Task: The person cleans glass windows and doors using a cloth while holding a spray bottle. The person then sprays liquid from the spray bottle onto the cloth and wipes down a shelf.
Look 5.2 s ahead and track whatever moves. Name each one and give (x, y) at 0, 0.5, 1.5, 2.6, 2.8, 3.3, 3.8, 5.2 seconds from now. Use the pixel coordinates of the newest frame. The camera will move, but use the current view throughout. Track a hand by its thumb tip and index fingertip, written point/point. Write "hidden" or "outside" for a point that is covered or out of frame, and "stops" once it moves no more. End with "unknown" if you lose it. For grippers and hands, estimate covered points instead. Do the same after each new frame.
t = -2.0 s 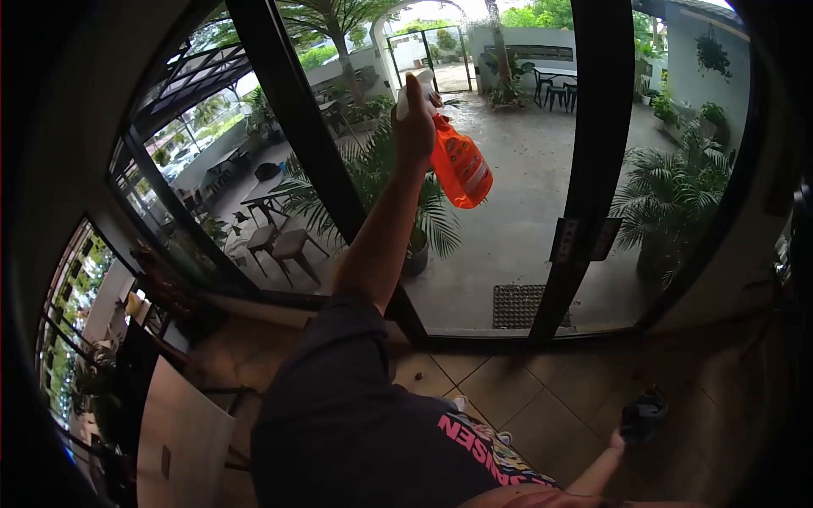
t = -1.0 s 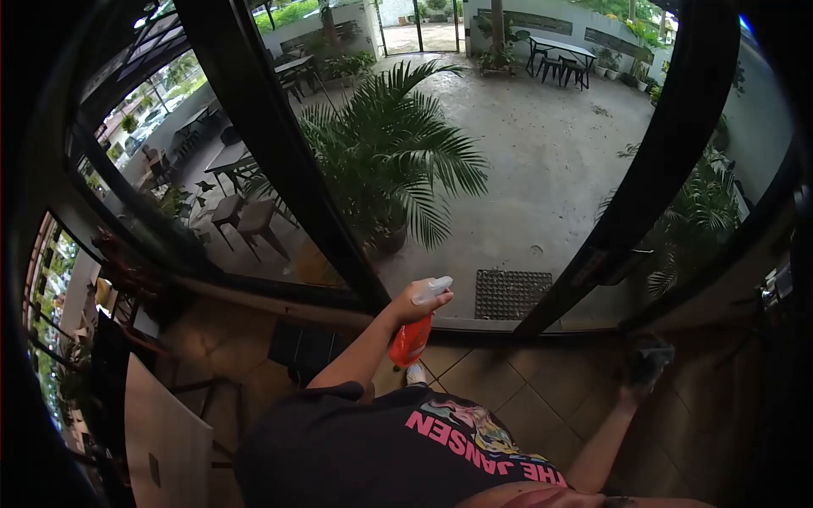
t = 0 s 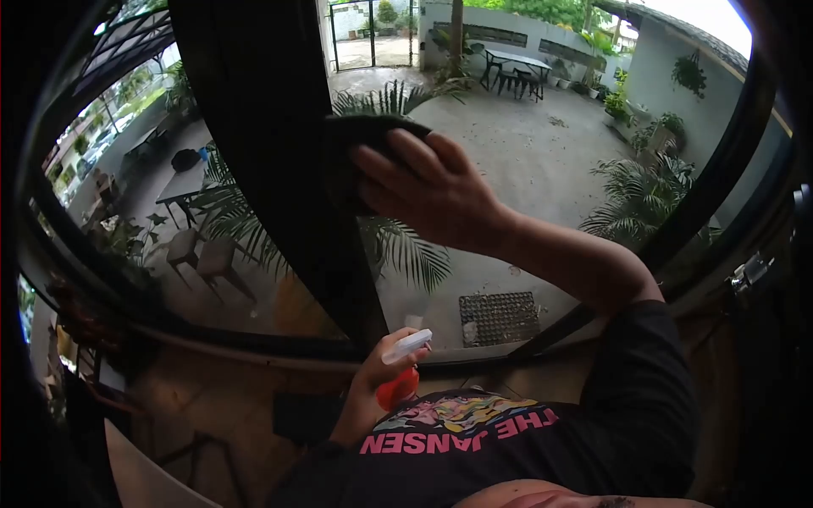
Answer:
orange spray bottle: (400, 376) (363, 389) (361, 351) (323, 373) (338, 362) (358, 367) (356, 408) (330, 339)
dark cleaning cloth: (366, 152) (351, 121) hidden hidden (378, 177) (684, 104) hidden hidden
left hand: (424, 355)/(425, 345) (380, 363)/(382, 355) (361, 365)/(369, 345) (338, 357)/(343, 349) (347, 346)/(355, 338) (370, 347)/(376, 338) (368, 378)/(382, 369) (327, 331)/(341, 310)
right hand: (415, 153)/(390, 137) (379, 149)/(353, 141) unknown

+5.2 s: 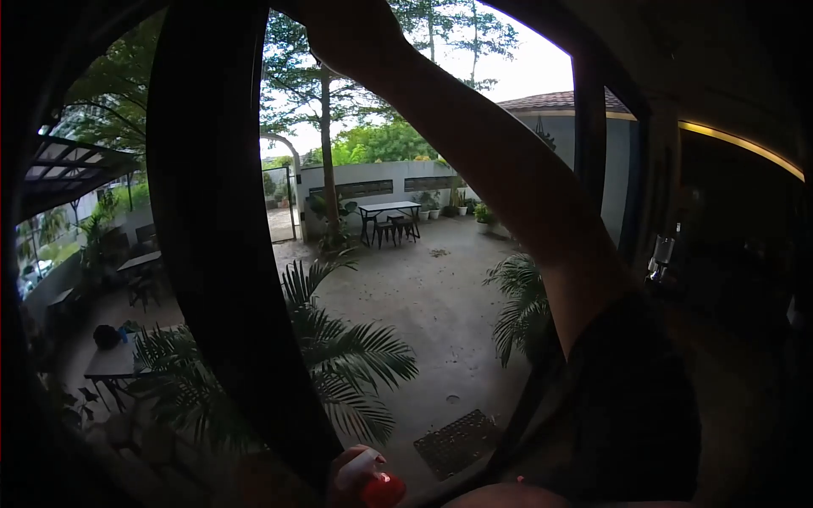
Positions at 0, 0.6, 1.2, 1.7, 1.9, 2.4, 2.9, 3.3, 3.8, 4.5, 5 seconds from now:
orange spray bottle: (376, 484) (398, 473) (434, 471) (432, 485) (435, 491) outside outside outside (434, 492) (587, 446) (704, 406)
dark cleaning cloth: hidden hidden hidden (597, 127) (509, 181) (558, 207) (515, 236) (477, 261) (506, 282) (640, 454) (737, 419)
left hand: (372, 477)/(373, 458) (393, 477)/(398, 462) (427, 457)/(429, 447) (427, 479)/(432, 466) (427, 477)/(432, 468) (387, 503)/(395, 495) outside/(379, 501) outside/(355, 502) (423, 477)/(425, 471) (595, 424)/(589, 420) (713, 388)/(711, 384)
right hand: (330, 14)/outside (513, 37)/(520, 30) (585, 96)/(587, 78) (588, 129)/(594, 119) (502, 224)/(510, 212) (536, 219)/(544, 214) (412, 196)/(421, 178) (483, 286)/(491, 278) (501, 312)/(511, 307) (653, 453)/(642, 448) (747, 429)/(740, 417)

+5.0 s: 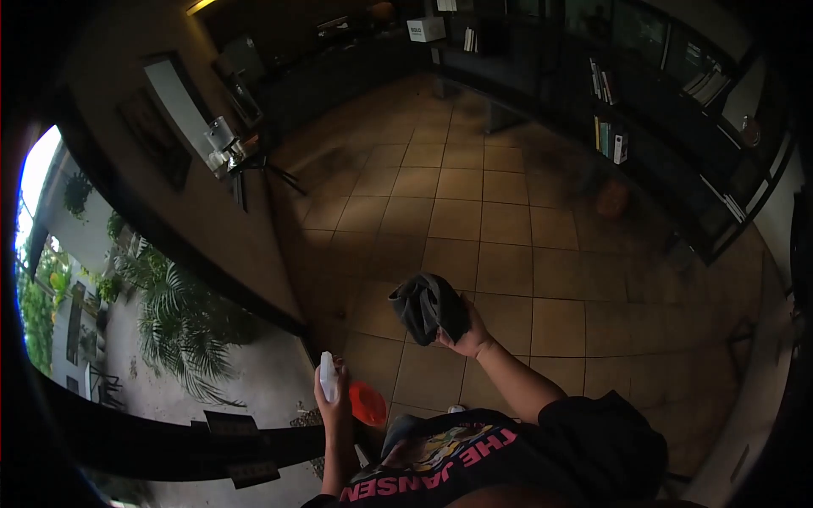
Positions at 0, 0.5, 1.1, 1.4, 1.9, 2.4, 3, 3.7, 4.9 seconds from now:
orange spray bottle: (360, 399) (396, 271) (404, 158) (427, 135) (459, 98) (503, 77) (578, 86) (627, 101) (687, 133)
dark cleaning cloth: (428, 307) (464, 256) (484, 148) (494, 134) (501, 112) (536, 105) (606, 130) (653, 151) (705, 183)
left hand: (342, 369)/(335, 359) (392, 245)/(391, 240) (407, 146)/(410, 143) (432, 126)/(432, 125) (462, 92)/(462, 92) (512, 75)/(514, 75) (591, 84)/(591, 87) (639, 92)/(637, 98) (701, 129)/(696, 133)
right hand: (462, 294)/(431, 297) (482, 245)/(463, 246) (486, 144)/(491, 149) (501, 129)/(500, 135) (504, 109)/(506, 113) (539, 108)/(543, 109) (611, 129)/(611, 133) (660, 150)/(658, 156) (711, 182)/(708, 186)

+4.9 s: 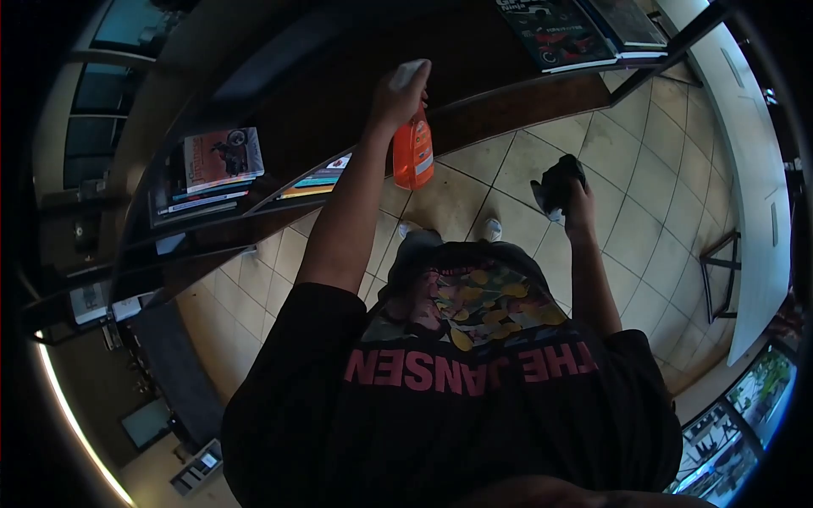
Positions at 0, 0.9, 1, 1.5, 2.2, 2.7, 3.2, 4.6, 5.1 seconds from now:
orange spray bottle: (412, 142) (371, 355) (362, 351) (262, 244) (226, 199) (230, 223) (289, 304) (256, 268) (288, 285)
dark cleaning cloth: (559, 185) (489, 100) (485, 84) (303, 139) (289, 128) (304, 107) (290, 120) (427, 112) (358, 129)
left hand: (426, 66)/(418, 80) (339, 334)/(336, 334) (333, 335)/(332, 333) (257, 233)/(254, 225) (229, 192)/(225, 188) (234, 216)/(224, 211) (277, 311)/(273, 307) (240, 265)/(240, 255) (273, 284)/(269, 275)
right hand: (572, 173)/(565, 170) (462, 92)/(476, 68) (454, 87)/(471, 63) (310, 156)/(304, 140) (306, 152)/(294, 142) (307, 123)/(297, 113) (285, 129)/(274, 115) (429, 128)/(424, 105) (385, 133)/(362, 118)

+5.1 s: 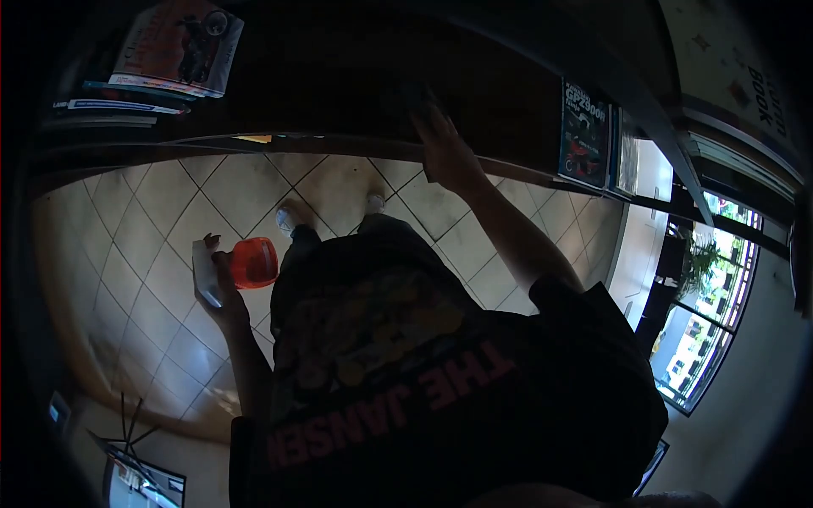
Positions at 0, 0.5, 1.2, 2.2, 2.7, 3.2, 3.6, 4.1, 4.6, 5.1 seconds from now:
orange spray bottle: (244, 264) (321, 310) (274, 303) (132, 209) (363, 209) (603, 235) (639, 238) (710, 267) (733, 191) (729, 182)
dark cleaning cloth: (417, 108) (466, 43) (404, 67) (321, 118) (422, 216) (538, 248) (593, 253) (678, 249) (707, 219) (695, 253)
left hand: (221, 258)/(213, 238) (295, 314)/(279, 299) (264, 299)/(246, 281) (126, 214)/(127, 185) (328, 241)/(352, 139) (612, 249)/(615, 203) (636, 257)/(651, 221) (634, 202)/(637, 172) (592, 169)/(577, 148) (554, 139)/(533, 131)
right hand: (442, 132)/(434, 103) (455, 70)/(458, 67) (409, 99)/(400, 75) (337, 153)/(316, 128) (417, 185)/(407, 173) (542, 241)/(551, 217) (583, 244)/(617, 221) (687, 262)/(701, 249) (721, 200)/(731, 183) (712, 251)/(726, 230)

